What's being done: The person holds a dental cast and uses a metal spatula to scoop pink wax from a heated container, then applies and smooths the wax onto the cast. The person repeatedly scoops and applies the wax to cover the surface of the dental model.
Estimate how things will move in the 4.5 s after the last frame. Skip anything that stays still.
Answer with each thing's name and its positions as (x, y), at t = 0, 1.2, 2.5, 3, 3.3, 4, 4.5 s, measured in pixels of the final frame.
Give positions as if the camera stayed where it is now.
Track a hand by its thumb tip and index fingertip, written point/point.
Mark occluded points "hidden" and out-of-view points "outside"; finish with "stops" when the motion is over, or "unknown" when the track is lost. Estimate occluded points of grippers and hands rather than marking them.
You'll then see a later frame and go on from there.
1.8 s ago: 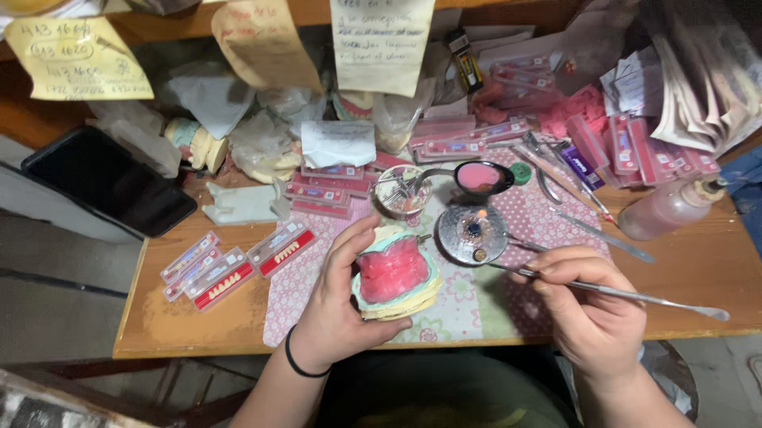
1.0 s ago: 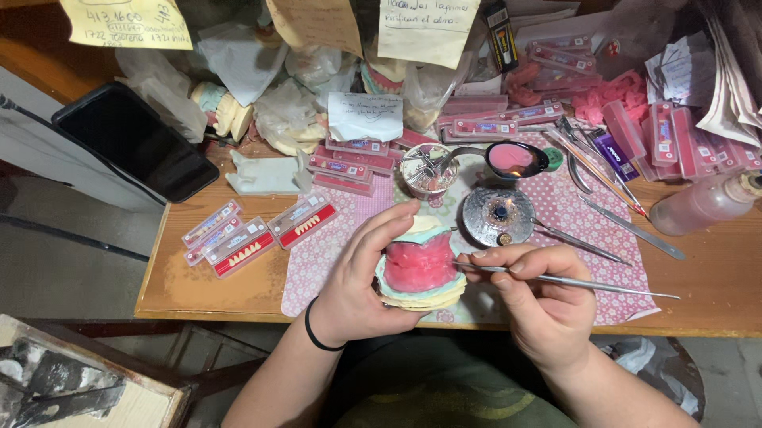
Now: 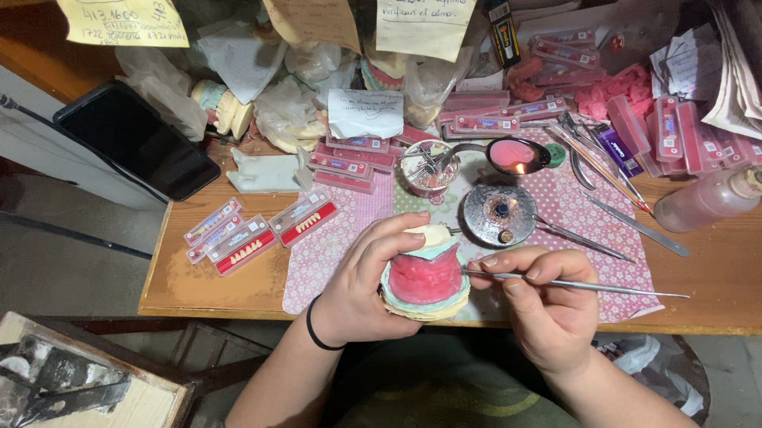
dental cast with pink wax rims: (425, 275) (421, 271) (424, 270) (436, 270) (455, 265) stops
long metal wax spatula: (575, 284) (565, 270) (538, 308) (628, 273) (614, 317) (583, 302) (567, 307)
left hand: (428, 305)/(418, 241) (431, 308)/(412, 238) (441, 307)/(417, 234) (444, 308)/(438, 233) (466, 297)/(465, 228) (457, 302)/(457, 227) (459, 301)/(455, 229)
right hand: (514, 284)/(537, 278) (490, 274)/(504, 277) (497, 300)/(492, 300) (588, 272)/(611, 264) (537, 299)/(564, 298) (504, 287)/(508, 284) (491, 290)/(495, 292)

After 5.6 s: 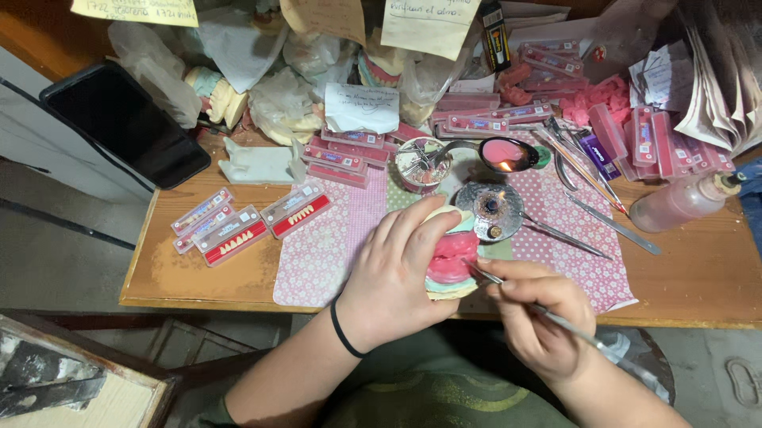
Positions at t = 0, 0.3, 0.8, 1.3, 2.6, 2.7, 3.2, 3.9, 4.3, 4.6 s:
dental cast with pink wax rims: (450, 254) (443, 243) (420, 246) (410, 244) stops
long metal wax spatula: (560, 322) (581, 349) (502, 300) (564, 283) (587, 184) (582, 203) stops
short metal wax carver: (566, 239) (566, 239) (566, 239) (566, 239) (566, 239) (566, 239) (566, 239) (571, 239) (574, 239) (555, 222)
left hand: (453, 292)/(454, 217) (456, 287)/(436, 199) (437, 310)/(396, 191) (422, 315)/(379, 194) (414, 301)/(405, 255) (415, 302)/(404, 255) (380, 243)/(355, 205) (407, 227)/(403, 179) (411, 224)/(408, 175) (409, 222)/(407, 182)
right hand: (495, 292)/(508, 292) (524, 334)/(539, 328) (448, 299)/(475, 271) (528, 261)/(521, 247) (609, 221)/(618, 209) (605, 225)/(604, 218) (579, 225)/(573, 221) (591, 225)/(570, 220) (547, 248)/(550, 239) (538, 221)/(529, 212)

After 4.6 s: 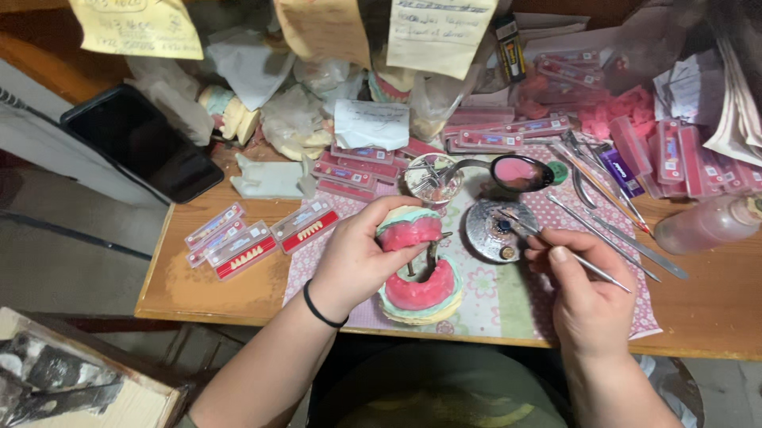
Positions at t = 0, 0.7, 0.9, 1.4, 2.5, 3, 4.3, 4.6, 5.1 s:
short metal wax carver: (574, 257) (578, 261) (580, 262) (543, 303) (478, 305) (466, 314) (484, 313) (477, 317) (467, 312)
left hand: (420, 247)/(418, 206) (450, 248)/(448, 209) (451, 245)/(450, 208) (448, 247)/(453, 211) (441, 248)/(451, 212) stops
right hand: (556, 247)/(547, 236) (568, 250)/(553, 241) (568, 250)/(552, 244) (519, 295)/(510, 267) (465, 294)/(453, 280) (450, 296)/(443, 283) (458, 296)/(471, 297) (452, 296)/(472, 303) (445, 298)/(462, 298)

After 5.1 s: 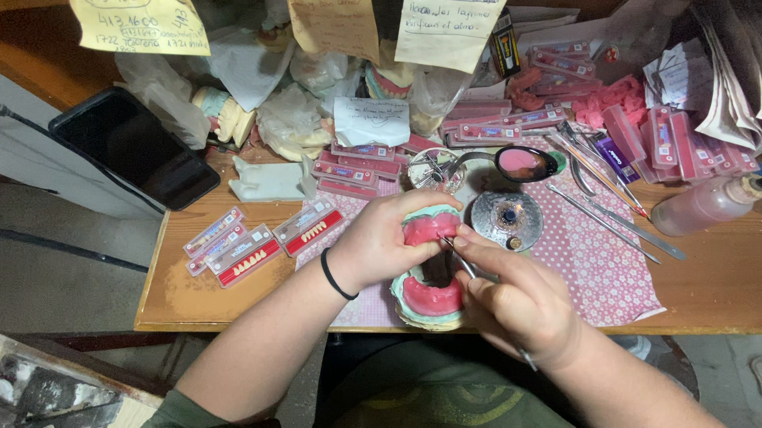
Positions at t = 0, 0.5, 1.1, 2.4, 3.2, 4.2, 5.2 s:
short metal wax carver: (489, 301) (514, 294) (500, 307) (495, 314) (483, 256) (569, 298) (600, 180)
right hand: (459, 290)/(476, 288) (487, 287)/(506, 288) (466, 291)/(487, 293) (459, 284)/(479, 290) (436, 244)/(453, 264) (512, 232)/(558, 275) (557, 161)/(593, 161)

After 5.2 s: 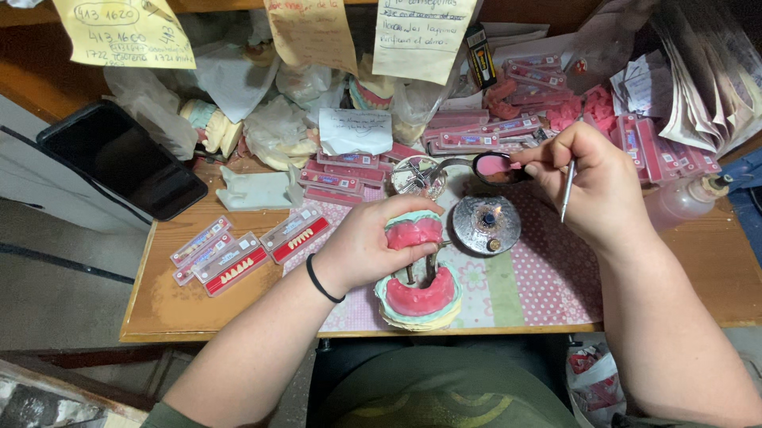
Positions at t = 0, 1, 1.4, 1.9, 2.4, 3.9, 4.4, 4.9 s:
dental cast with pink wax rims: (418, 271) (423, 271) (431, 272) (441, 274) (440, 274) (440, 276) (440, 278) (429, 276)
short metal wax carver: (569, 184) (551, 241) (555, 244) (549, 241) (539, 232) (540, 237) (541, 238) (465, 294)
left hand: (434, 249)/(437, 210) (436, 259)/(440, 208) (441, 269)/(440, 212) (439, 269)/(439, 213) (438, 267)/(436, 214) (438, 266)/(430, 216) (436, 265)/(428, 215) (423, 265)/(426, 217)
right hand: (530, 168)/(561, 167) (537, 235)/(542, 230) (548, 236)/(544, 230) (573, 227)/(536, 231) (554, 229)/(527, 220) (550, 237)/(529, 224) (550, 236)/(530, 224) (479, 325)/(456, 286)

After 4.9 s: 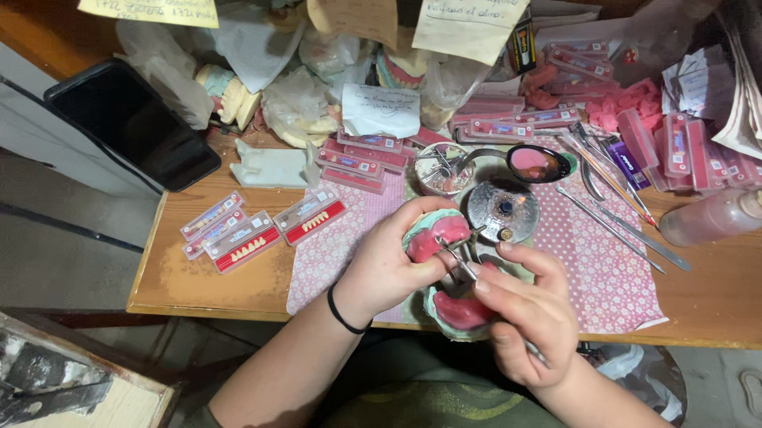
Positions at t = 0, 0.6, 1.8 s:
short metal wax carver: (491, 297) (476, 290) (486, 282)
right hand: (503, 332)/(481, 288) (479, 328)/(463, 289) (506, 323)/(477, 282)

